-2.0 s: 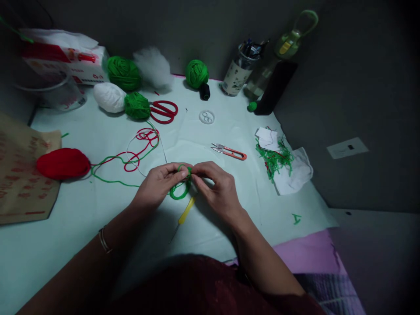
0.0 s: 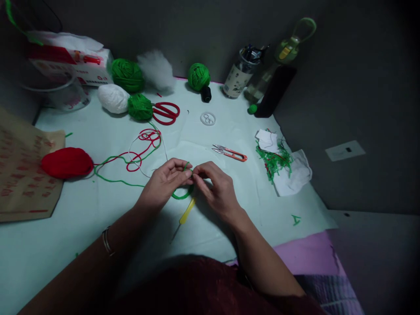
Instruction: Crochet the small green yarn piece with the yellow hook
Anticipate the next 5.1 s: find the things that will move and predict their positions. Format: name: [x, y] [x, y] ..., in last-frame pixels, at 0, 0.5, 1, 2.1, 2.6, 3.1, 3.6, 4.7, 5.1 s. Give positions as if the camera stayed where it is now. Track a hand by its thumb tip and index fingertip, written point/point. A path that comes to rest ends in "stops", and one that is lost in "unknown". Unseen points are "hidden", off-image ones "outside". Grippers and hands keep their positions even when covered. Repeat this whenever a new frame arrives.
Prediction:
small green crochet piece: [192, 174] [191, 178] [187, 169] [185, 167] [181, 165] [182, 165] [189, 168] [188, 166] [191, 169]
yellow crochet hook: [188, 211] [188, 211] [188, 211] [188, 211] [185, 215] [207, 199] [206, 166] [209, 166] [211, 167]
orange thread snips: [231, 154] [231, 154] [232, 153] [203, 173] [218, 165] stops
left hand: [193, 172]/[190, 168] [193, 172]/[188, 172] [189, 167]/[184, 166] [188, 168]/[184, 167] [184, 168]/[184, 160] [182, 158]/[181, 163] [191, 170]/[190, 166] [191, 170]/[183, 168] [189, 167]/[188, 168]
right hand: [196, 176]/[193, 179] [197, 176]/[193, 180] [219, 162]/[214, 150] [200, 172]/[193, 171] [191, 217]/[186, 217] [206, 199]/[196, 207] [190, 173]/[193, 174] [192, 166]/[193, 170] [195, 168]/[194, 166]

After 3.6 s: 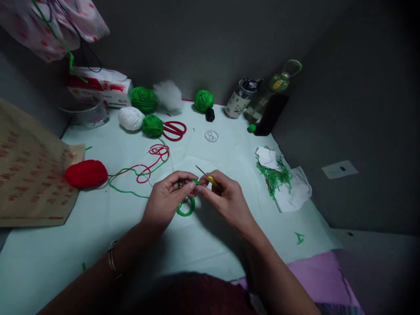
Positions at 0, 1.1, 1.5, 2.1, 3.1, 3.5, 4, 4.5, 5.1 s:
yellow crochet hook: [211, 180] [214, 180] [216, 180] [216, 179] [226, 183] [233, 176] [235, 178] stops
right hand: [196, 187]/[199, 187] [198, 180]/[199, 183] [200, 181]/[200, 180] [201, 181]/[202, 187] [235, 166]/[217, 176] [241, 169]/[227, 175] [240, 172]/[226, 178] [243, 171]/[229, 178] [239, 176]/[225, 179]

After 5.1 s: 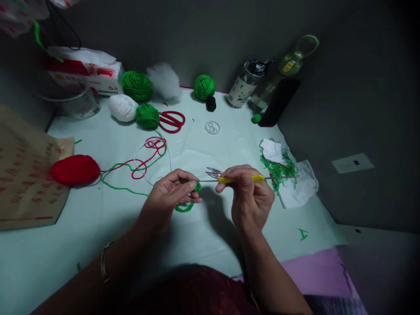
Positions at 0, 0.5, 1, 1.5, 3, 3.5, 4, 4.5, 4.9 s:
small green crochet piece: [198, 186] [194, 183] [201, 185] [196, 184] [219, 181] [234, 201] [233, 191] [219, 177] [205, 160]
yellow crochet hook: [240, 179] [228, 216] [230, 182] [242, 179] [250, 191] [283, 218] [284, 225] [261, 224] [247, 183]
green yarn ring: [184, 203] [184, 203] [184, 203] [184, 203] [184, 203] [152, 175] [159, 207] [164, 233] [164, 233]
left hand: [200, 181]/[196, 182] [198, 180]/[193, 180] [201, 183]/[195, 184] [197, 180]/[193, 183] [191, 172]/[193, 171] [99, 114]/[103, 145] unknown
right hand: [243, 173]/[227, 177] [207, 206]/[203, 194] [217, 178]/[208, 173] [234, 173]/[222, 173] [221, 182]/[227, 179] [238, 202]/[248, 200] [240, 194]/[248, 198] [223, 190]/[227, 191] [206, 166]/[216, 164]

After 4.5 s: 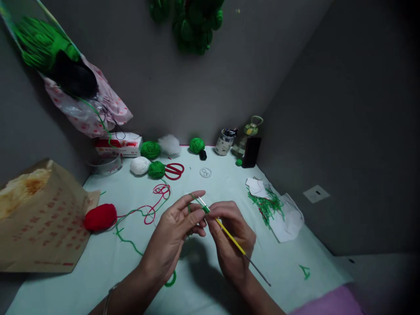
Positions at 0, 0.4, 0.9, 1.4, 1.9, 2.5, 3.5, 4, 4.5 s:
small green crochet piece: [205, 210] [198, 201] [197, 203] [199, 205] stops
yellow crochet hook: [231, 237] [222, 212] [223, 196] [222, 201] [222, 203] [225, 196] [232, 209] [233, 221] [209, 242]
left hand: [209, 207]/[205, 192] [199, 199]/[198, 189] [198, 200]/[198, 186] [199, 202]/[193, 186] [199, 202]/[194, 186] [198, 202]/[195, 186] [196, 206]/[192, 186] [195, 205]/[189, 184] [199, 207]/[191, 186]
right hand: [210, 219]/[209, 217] [199, 204]/[204, 202] [207, 197]/[206, 198] [210, 199]/[205, 198] [210, 201]/[205, 202] [217, 195]/[210, 197] [217, 209]/[208, 207] [213, 215]/[203, 210] [201, 219]/[191, 210]

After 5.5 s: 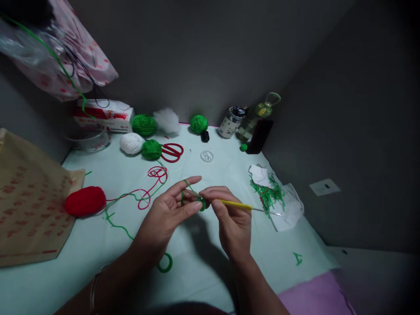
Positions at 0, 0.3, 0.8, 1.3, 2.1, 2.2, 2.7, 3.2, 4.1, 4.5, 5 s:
yellow crochet hook: [233, 205] [236, 203] [236, 202] [237, 192] [252, 222] [246, 236] [242, 205] [250, 203] [239, 205] [243, 195] [218, 244]
left hand: [203, 199]/[199, 177] [205, 198]/[201, 177] [206, 203]/[202, 180] [202, 195]/[202, 180] [203, 198]/[201, 180] [206, 202]/[201, 178] [204, 199]/[203, 178] [201, 197]/[202, 180] [207, 204]/[205, 184] [204, 202]/[204, 185] [205, 203]/[203, 181]
right hand: [215, 198]/[208, 197] [217, 200]/[209, 197] [218, 198]/[210, 197] [227, 190]/[217, 191] [226, 212]/[214, 209] [218, 218]/[206, 212] [223, 200]/[213, 199] [229, 198]/[221, 198] [221, 200]/[211, 200] [232, 193]/[220, 196] [206, 215]/[197, 205]

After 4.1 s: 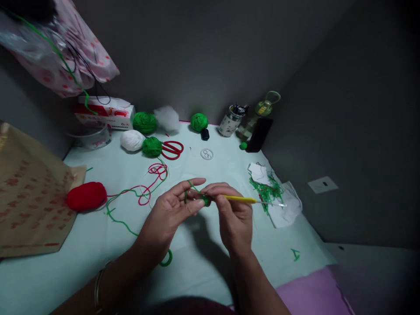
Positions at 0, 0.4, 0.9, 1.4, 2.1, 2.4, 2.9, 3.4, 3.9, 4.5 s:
small green crochet piece: [206, 200] [203, 198] [200, 196] [192, 196] [197, 199] [205, 200] [201, 198] [201, 200] [194, 198] [202, 198]
yellow crochet hook: [237, 199] [241, 190] [216, 236] [218, 230] [242, 196] [237, 196] [246, 196] [240, 225] [219, 229] [243, 190]
green yarn ring: [165, 256] [165, 256] [165, 256] [165, 256] [165, 256] [165, 256] [165, 256] [165, 256] [165, 256] [177, 231]
left hand: [206, 198]/[204, 179] [203, 196]/[203, 181] [204, 197]/[202, 177] [205, 195]/[204, 179] [198, 194]/[201, 175] [204, 199]/[204, 180] [201, 195]/[201, 179] stops
right hand: [219, 194]/[210, 195] [231, 187]/[219, 191] [205, 209]/[196, 199] [206, 206]/[197, 195] [224, 192]/[216, 190] [221, 192]/[213, 192] [229, 194]/[218, 194] [215, 207]/[205, 200] [209, 205]/[202, 195] [231, 188]/[219, 191]

